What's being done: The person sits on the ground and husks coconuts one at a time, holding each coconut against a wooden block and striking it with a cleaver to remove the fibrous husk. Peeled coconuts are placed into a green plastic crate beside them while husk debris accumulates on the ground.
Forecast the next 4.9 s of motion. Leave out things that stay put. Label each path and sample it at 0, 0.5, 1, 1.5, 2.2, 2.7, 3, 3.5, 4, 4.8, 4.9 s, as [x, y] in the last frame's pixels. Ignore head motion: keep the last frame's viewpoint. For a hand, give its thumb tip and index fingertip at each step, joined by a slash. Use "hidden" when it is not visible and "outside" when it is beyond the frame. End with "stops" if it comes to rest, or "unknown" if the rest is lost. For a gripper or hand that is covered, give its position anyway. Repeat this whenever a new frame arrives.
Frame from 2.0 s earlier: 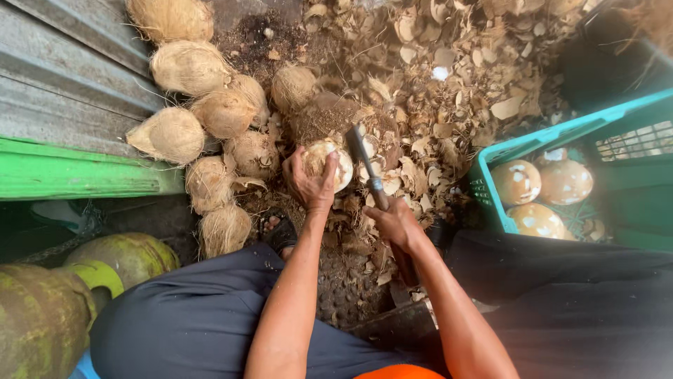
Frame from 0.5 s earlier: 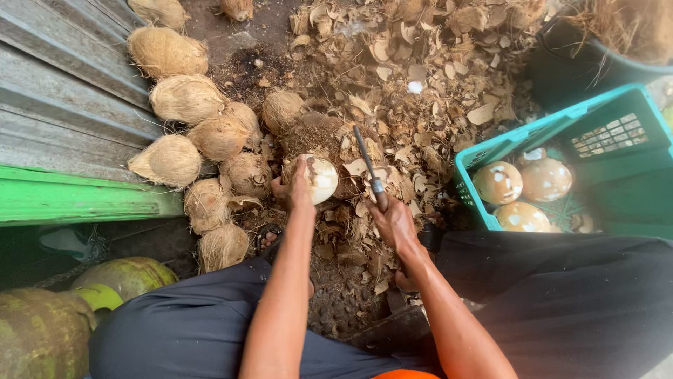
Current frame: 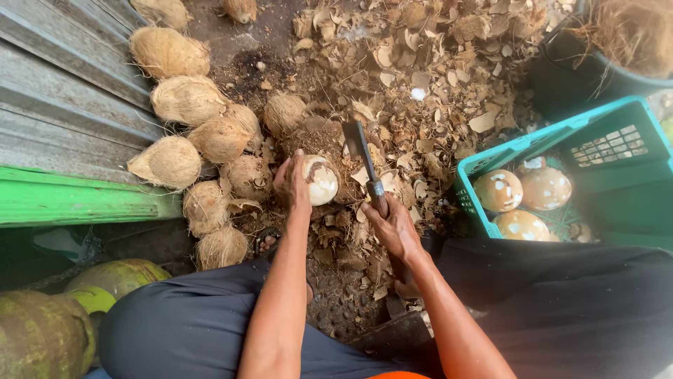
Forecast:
cleaver with wooden handle: [373, 181] [387, 171] [396, 167] [356, 187] [367, 178] [359, 183] [354, 193] [357, 194] [354, 199] [351, 196] [356, 188]
left hand: [294, 154]/[292, 160] [308, 146]/[312, 159] [307, 149]/[313, 158] [308, 150]/[312, 159] [302, 150]/[309, 155] [303, 152]/[308, 161] [303, 144]/[305, 148] [294, 156]/[296, 157] [292, 155]/[300, 162] [319, 160]/[287, 147] [304, 157]/[292, 157]
right hand: [366, 206]/[376, 217] [370, 197]/[382, 216] [370, 193]/[381, 212] [348, 201]/[362, 218] [363, 205]/[373, 214] [350, 206]/[367, 222] [346, 214]/[350, 217] [348, 213]/[362, 230] [344, 216]/[354, 228] [347, 223]/[355, 233] [350, 214]/[359, 226]

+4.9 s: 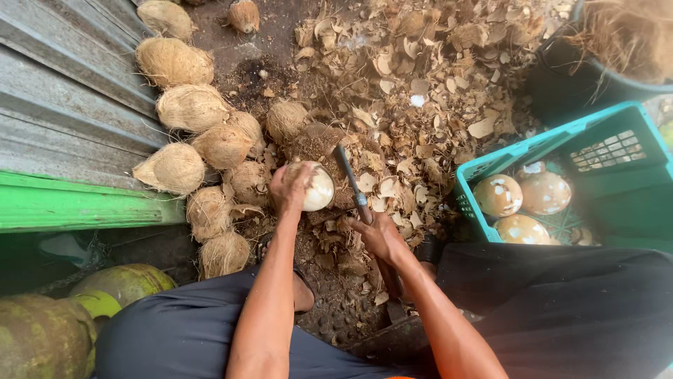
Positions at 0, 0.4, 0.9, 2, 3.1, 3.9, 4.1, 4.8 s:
cleaver with wooden handle: [357, 194] [357, 204] [363, 200] [363, 202] [359, 203] [359, 199] [370, 186] [367, 187]
left hand: [306, 164]/[294, 163] [302, 165]/[289, 172] [303, 167]/[295, 173] [307, 164]/[300, 167] [310, 167]/[305, 171] [305, 158]/[285, 171] [305, 163]/[283, 176] [302, 161]/[290, 165]

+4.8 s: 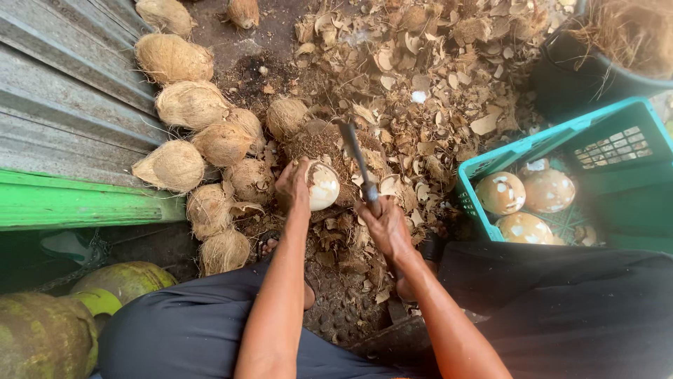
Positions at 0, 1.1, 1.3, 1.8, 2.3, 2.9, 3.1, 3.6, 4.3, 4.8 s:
cleaver with wooden handle: [368, 184] [361, 198] [361, 199] [374, 180] [380, 184] [349, 192] [357, 187] [364, 192] stops
left hand: [302, 158]/[290, 163] [301, 162]/[305, 173] [304, 153]/[301, 161] [309, 158]/[300, 162] [300, 159]/[304, 166] stops
right hand: [358, 207]/[370, 221] [357, 215]/[357, 222] [359, 217]/[368, 227] [360, 203]/[372, 216] [357, 201]/[366, 218] [340, 212]/[354, 228] [351, 211]/[369, 228] [356, 217]/[368, 230] [354, 210]/[367, 225] [352, 210]/[365, 228]

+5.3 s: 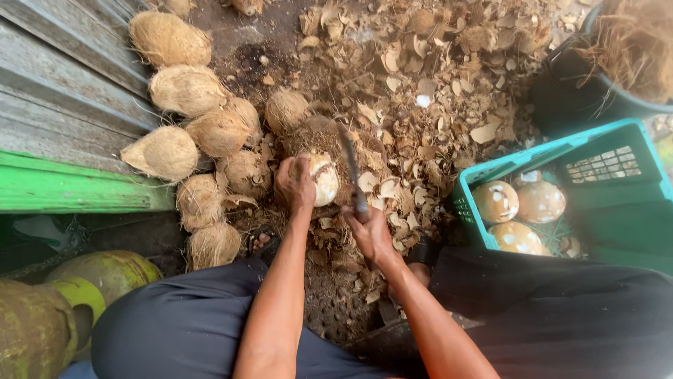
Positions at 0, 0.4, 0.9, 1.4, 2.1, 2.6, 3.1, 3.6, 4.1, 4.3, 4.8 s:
left hand: [301, 151]/[301, 160] [301, 151]/[301, 162] [299, 150]/[292, 154] [300, 153]/[295, 166] [304, 152]/[296, 163] [300, 146]/[298, 170] [299, 149]/[286, 163] [298, 153]/[292, 171] [292, 148]/[297, 156] [296, 153]/[298, 165] [295, 152]/[301, 164]
right hand: [342, 214]/[350, 225] [348, 214]/[356, 224] [344, 220]/[353, 221] [348, 215]/[354, 228] [352, 215]/[361, 231] [352, 211]/[364, 226] [339, 213]/[352, 229] [342, 217]/[350, 224] [344, 213]/[359, 222] stops

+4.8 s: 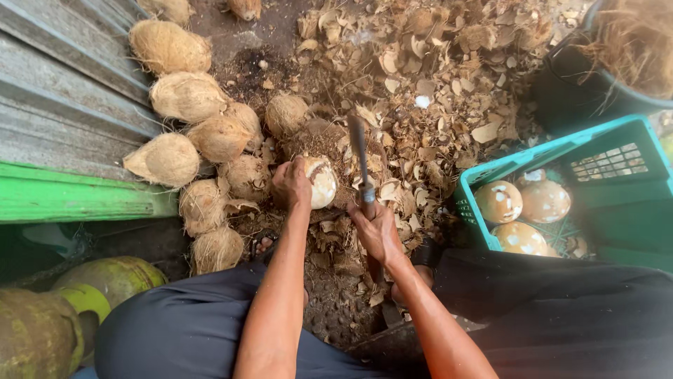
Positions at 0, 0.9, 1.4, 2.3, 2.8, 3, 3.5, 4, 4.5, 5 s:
cleaver with wooden handle: [366, 186] [350, 202] [365, 192] [352, 200] [351, 200] [370, 193] [358, 197] [360, 199] [352, 205] [373, 194]
left hand: [296, 156]/[302, 168] [301, 154]/[299, 158] [301, 179]/[283, 168] [301, 158]/[293, 164] [303, 157]/[300, 170] [304, 159]/[299, 171] [300, 163]/[302, 175] [300, 162]/[288, 161] [298, 165]/[292, 170] [300, 167]/[292, 169]
right hand: [352, 210]/[362, 227] [340, 220]/[348, 222] [362, 215]/[366, 224] [345, 222]/[356, 231] [343, 219]/[355, 236] [353, 211]/[363, 230] [348, 220]/[359, 234] [349, 219]/[369, 234] [349, 224]/[360, 235] [352, 213]/[361, 229]

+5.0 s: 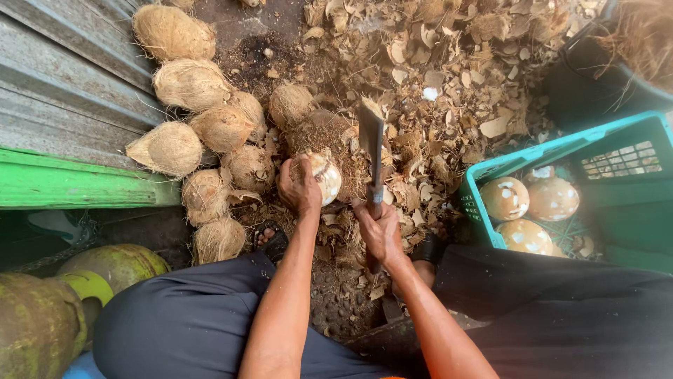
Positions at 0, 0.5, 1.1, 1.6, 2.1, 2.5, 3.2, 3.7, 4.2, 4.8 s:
cleaver with wooden handle: [376, 187] [372, 183] [358, 196] [369, 185] [356, 192] [354, 197] [355, 192] [364, 195] [368, 184] [379, 178]
left hand: [303, 158]/[295, 160] [319, 156]/[276, 151] [303, 153]/[286, 165] [307, 146]/[303, 156] [310, 148]/[298, 147] [308, 147]/[310, 153] [306, 148]/[302, 156] [304, 151]/[301, 156] [308, 152]/[298, 156] [307, 146]/[300, 156]

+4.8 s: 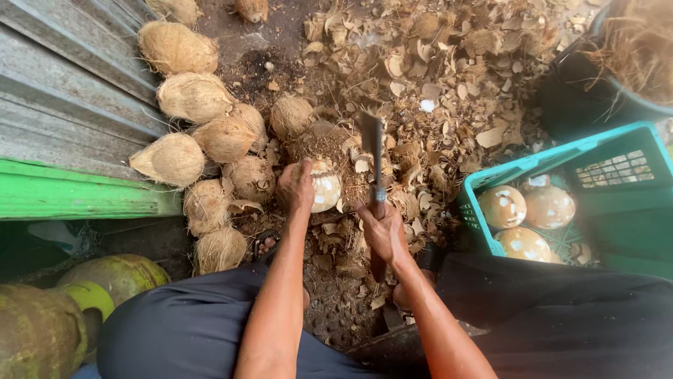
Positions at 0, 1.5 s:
cleaver with wooden handle: [379, 187] [363, 191]
left hand: [308, 157]/[300, 166] [322, 165]/[295, 161]

